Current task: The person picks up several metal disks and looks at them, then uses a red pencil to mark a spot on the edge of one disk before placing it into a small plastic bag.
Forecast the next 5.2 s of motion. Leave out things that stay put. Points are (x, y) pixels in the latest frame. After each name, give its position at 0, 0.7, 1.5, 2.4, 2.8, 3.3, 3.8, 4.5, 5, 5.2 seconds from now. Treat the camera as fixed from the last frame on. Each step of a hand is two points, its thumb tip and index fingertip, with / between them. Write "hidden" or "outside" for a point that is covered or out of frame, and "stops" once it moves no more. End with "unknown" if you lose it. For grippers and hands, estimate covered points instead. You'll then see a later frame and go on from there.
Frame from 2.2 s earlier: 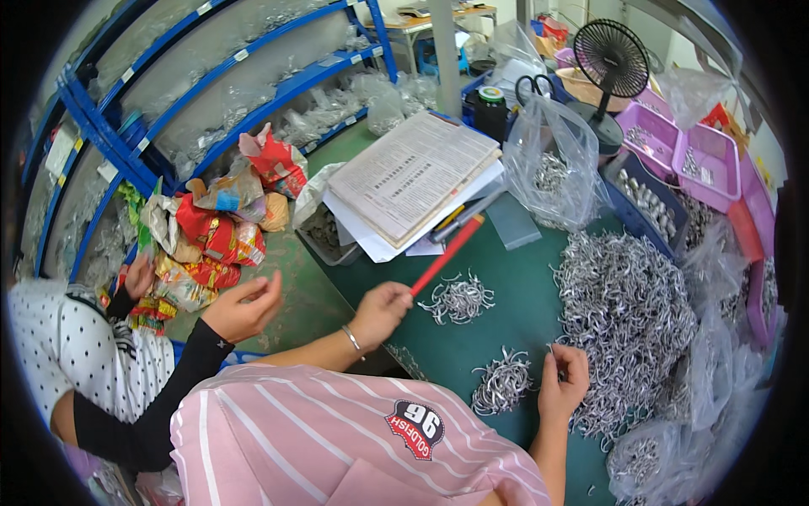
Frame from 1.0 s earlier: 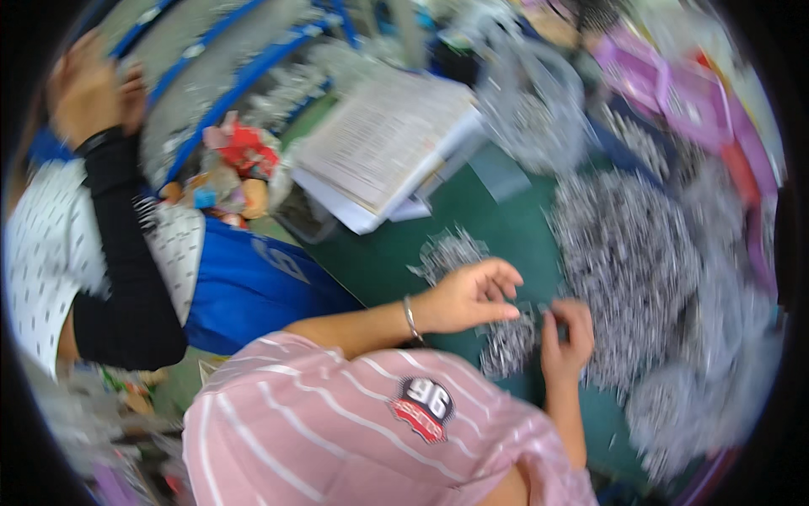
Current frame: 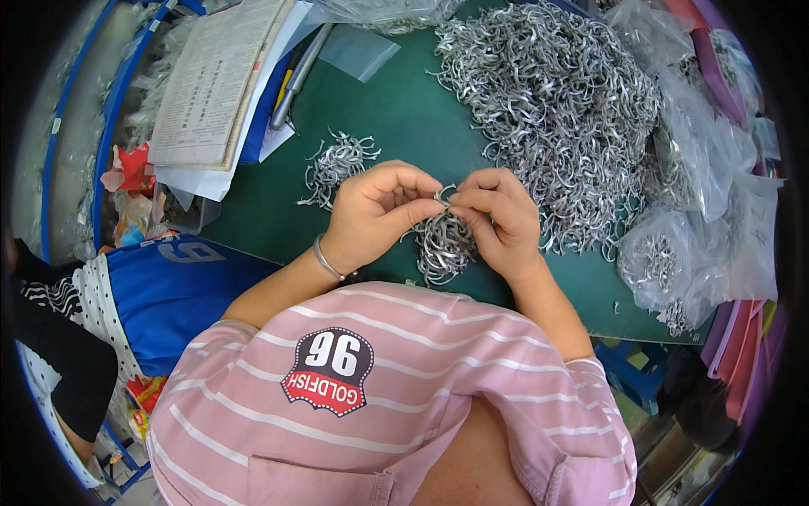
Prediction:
stack of metal disks: hidden hidden hidden hidden hidden hidden (35, 195) (288, 104) (344, 116) (364, 117)
right hand: (458, 207)/(460, 197) (568, 155)/(580, 134) (515, 169)/(519, 152) (512, 170)/(516, 152) stops

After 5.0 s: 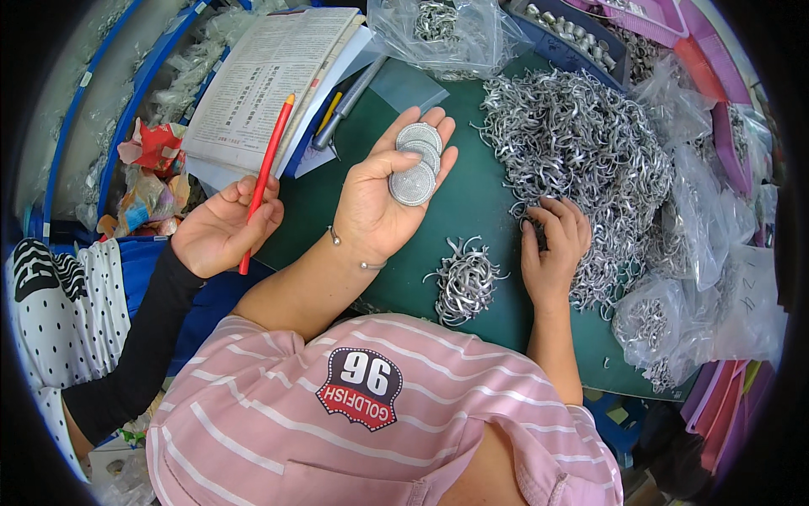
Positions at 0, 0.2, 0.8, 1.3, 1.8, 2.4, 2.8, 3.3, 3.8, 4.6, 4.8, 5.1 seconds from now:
stack of metal disks: (416, 164) (430, 168) (492, 211) (491, 204) (492, 205) (487, 203) (487, 191) (483, 189) (481, 188) (484, 195) stops
left hand: (416, 158)/(418, 110) (426, 161)/(434, 120) (481, 197)/(493, 162) (481, 209)/(485, 162) (481, 210)/(484, 162) unknown

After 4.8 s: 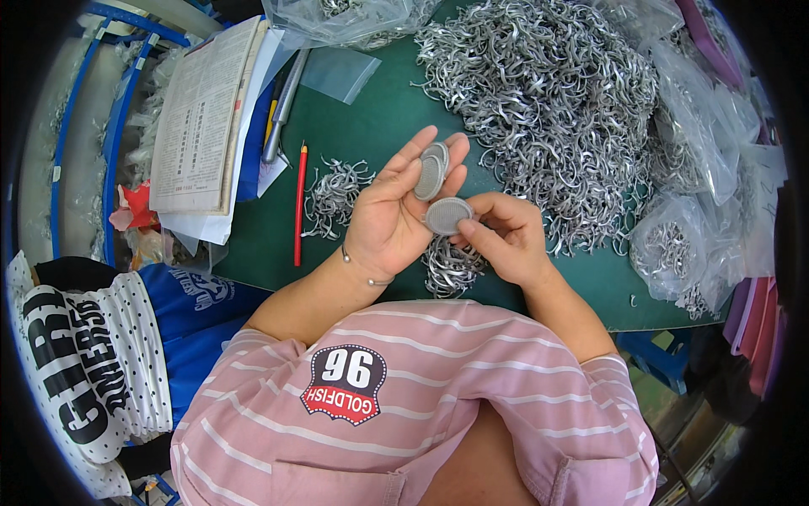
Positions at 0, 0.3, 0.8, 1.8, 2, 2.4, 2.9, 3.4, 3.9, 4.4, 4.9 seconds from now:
stack of metal disks: (431, 171) (432, 176) (438, 181) (300, 170) (273, 179) (260, 184) (260, 178) (262, 178) (264, 179) (267, 178) (271, 178)
left hand: (411, 161)/(431, 129) (404, 154)/(425, 120) (430, 171)/(435, 125) (288, 165)/(274, 123) (264, 176)/(247, 136) (253, 181)/(233, 141) (248, 177)/(234, 139) unknown
right hand: (462, 223)/(457, 217) (467, 214)/(460, 207) (467, 211)/(457, 204) (379, 186)/(361, 173) (319, 184)/(295, 173) (298, 185)/(274, 175) (301, 204)/(277, 195) (306, 210)/(278, 199) (309, 209)/(292, 131) (308, 204)/(290, 136) (314, 206)/(299, 136)

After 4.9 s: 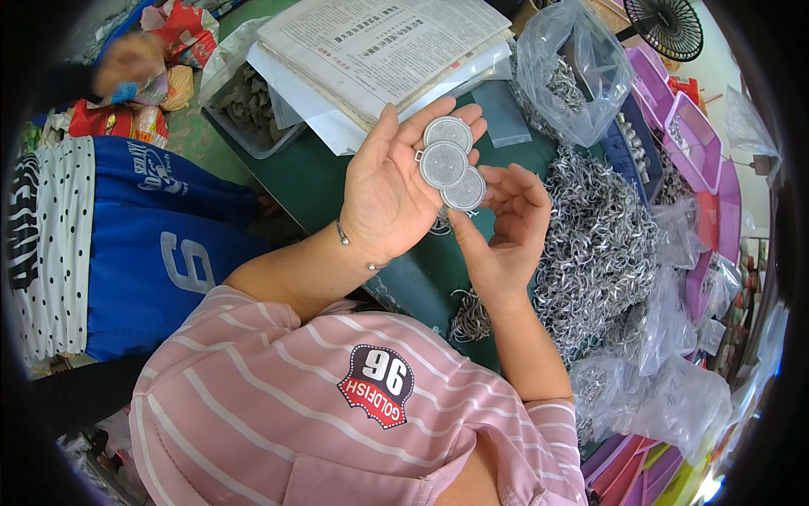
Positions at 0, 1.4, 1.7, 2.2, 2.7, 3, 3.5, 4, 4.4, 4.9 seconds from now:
stack of metal disks: (450, 163) (444, 200) (442, 199) (441, 198) (443, 198) (441, 198) (436, 198) (409, 189) (371, 185) (378, 186)
left hand: (385, 107)/(455, 100) (453, 182)/(466, 125) (446, 172)/(464, 125) (440, 159)/(461, 124) (440, 163)/(455, 128) (439, 162)/(454, 128) (438, 160)/(451, 130) (405, 162)/(417, 139) (349, 157)/(382, 143) (352, 153)/(386, 139)
right hand: (451, 214)/(510, 167) (503, 166)/(495, 159) (505, 167)/(494, 158) (482, 186)/(489, 158) (487, 182)/(484, 166) (488, 178)/(482, 165) (487, 175)/(478, 162) (482, 179)/(475, 167) (450, 179)/(442, 167) (436, 173)/(432, 154)

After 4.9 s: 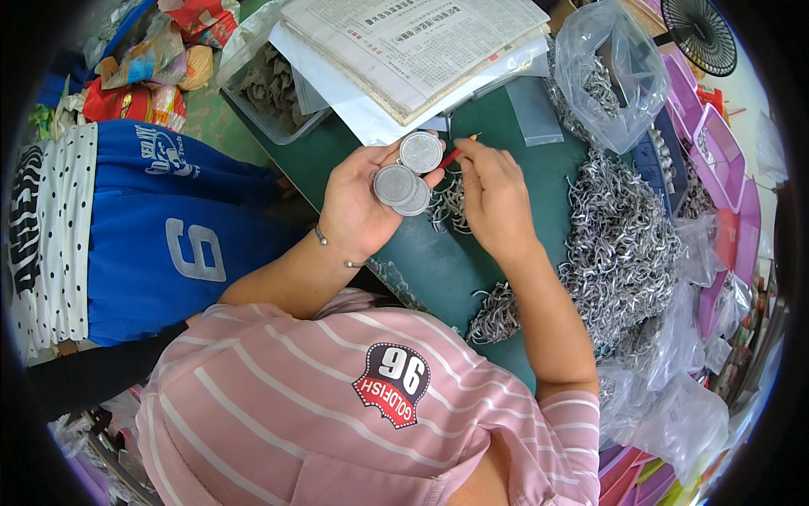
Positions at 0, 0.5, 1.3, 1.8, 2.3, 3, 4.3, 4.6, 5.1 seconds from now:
red pencil: (449, 159) (449, 159) (449, 159) (449, 159) (449, 159) (449, 159) (522, 233) (525, 241) (536, 241)
stack of metal disks: (406, 178) (415, 197) (420, 198) (417, 198) (417, 203) (405, 201) (399, 208) (403, 214) (403, 222)
round metal disk: (394, 185) (408, 194) (411, 186) (407, 185) (408, 190) (397, 193) (403, 182) (410, 187) (416, 195)
left hand: (381, 142)/(417, 129) (391, 141)/(436, 139) (390, 136)/(451, 134) (385, 135)/(447, 129) (404, 169)/(456, 136) (399, 205)/(424, 170) (403, 176)/(413, 157) (412, 178)/(420, 163) (422, 182)/(423, 177)
right hand: (467, 168)/(464, 148) (455, 168)/(456, 157) (481, 176)/(476, 167) (435, 242)/(466, 173) (436, 244)/(461, 181) (461, 202)/(474, 172) (484, 200)/(493, 193) (482, 201)/(489, 206) (496, 197)/(497, 210)

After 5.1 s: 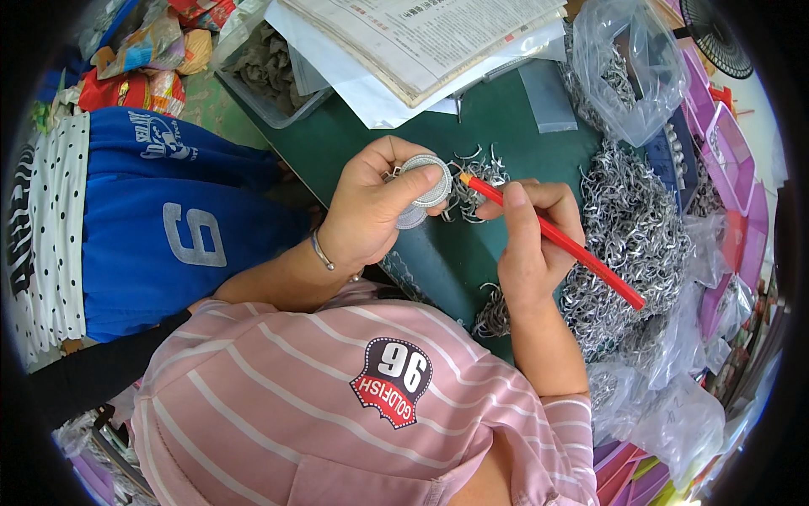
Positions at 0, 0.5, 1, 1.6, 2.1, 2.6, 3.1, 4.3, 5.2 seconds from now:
red pencil: (554, 237) (552, 233) (565, 237) (551, 242) (557, 228) (522, 235) (553, 228) (546, 247) (537, 249)
stack of metal disks: (411, 210) (412, 213) (411, 211) (409, 212) (408, 207) (406, 185) (418, 220) (421, 218) (334, 182)
round metal disk: (426, 181) (427, 184) (427, 181) (428, 183) (432, 187) (445, 190) (470, 196) (468, 191) (375, 171)
left hand: (432, 167)/(433, 162) (438, 174)/(437, 163) (434, 168)/(433, 163) (433, 169)/(432, 164) (439, 180)/(434, 170) (451, 200)/(447, 183) (449, 182)/(464, 170) (443, 172)/(452, 174) (355, 153)/(356, 150)
right hand: (512, 187)/(513, 201) (503, 184)/(506, 200) (527, 188)/(526, 199) (506, 198)/(508, 214) (518, 185)/(515, 192) (470, 204)/(491, 188) (499, 195)/(517, 177) (491, 214)/(527, 184) (499, 202)/(505, 190)

